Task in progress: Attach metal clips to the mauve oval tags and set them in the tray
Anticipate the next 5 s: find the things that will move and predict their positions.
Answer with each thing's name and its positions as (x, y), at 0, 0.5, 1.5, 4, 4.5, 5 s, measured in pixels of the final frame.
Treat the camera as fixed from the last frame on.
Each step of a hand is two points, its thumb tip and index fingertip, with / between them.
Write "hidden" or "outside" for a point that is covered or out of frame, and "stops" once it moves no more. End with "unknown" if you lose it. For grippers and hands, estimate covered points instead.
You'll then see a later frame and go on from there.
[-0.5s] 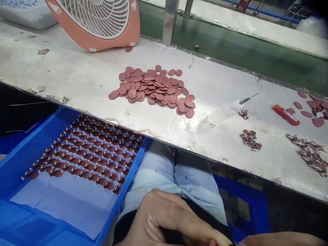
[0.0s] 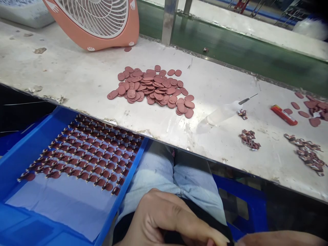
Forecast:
mauve oval tag: (210, 243) (191, 193) (174, 183) hidden (9, 189) (9, 189)
small metal clip: hidden (203, 216) (177, 182) hidden outside outside
left hand: outside (196, 202)/(203, 210) (167, 173)/(179, 179) unknown

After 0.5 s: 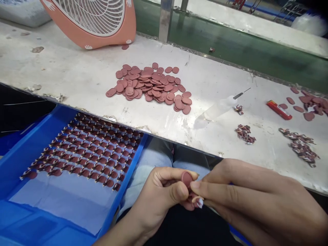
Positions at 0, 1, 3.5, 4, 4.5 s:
mauve oval tag: (187, 182) (171, 173) hidden (13, 186) (13, 186)
small metal clip: (197, 201) (174, 171) hidden (4, 186) (4, 186)
left hand: (191, 187)/(198, 196) (165, 164)/(176, 170) unknown
right hand: (212, 198)/(192, 195) (188, 175)/(177, 165) unknown

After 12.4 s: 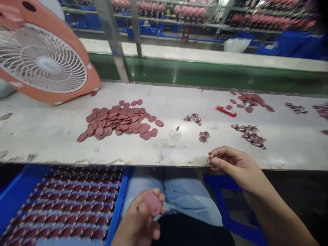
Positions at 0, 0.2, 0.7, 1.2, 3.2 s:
mauve oval tag: (152, 204) (158, 209) (150, 216) (151, 213) (143, 218)
small metal clip: (211, 160) (184, 187) (159, 209) (156, 212) (150, 234)
left hand: (150, 199)/(157, 193) (152, 204)/(162, 199) (145, 212)/(158, 212) (145, 210)/(161, 214) (142, 227)/(152, 212)
right hand: (208, 157)/(207, 158) (186, 189)/(181, 185) (163, 212)/(154, 213) (161, 216)/(155, 217) unknown

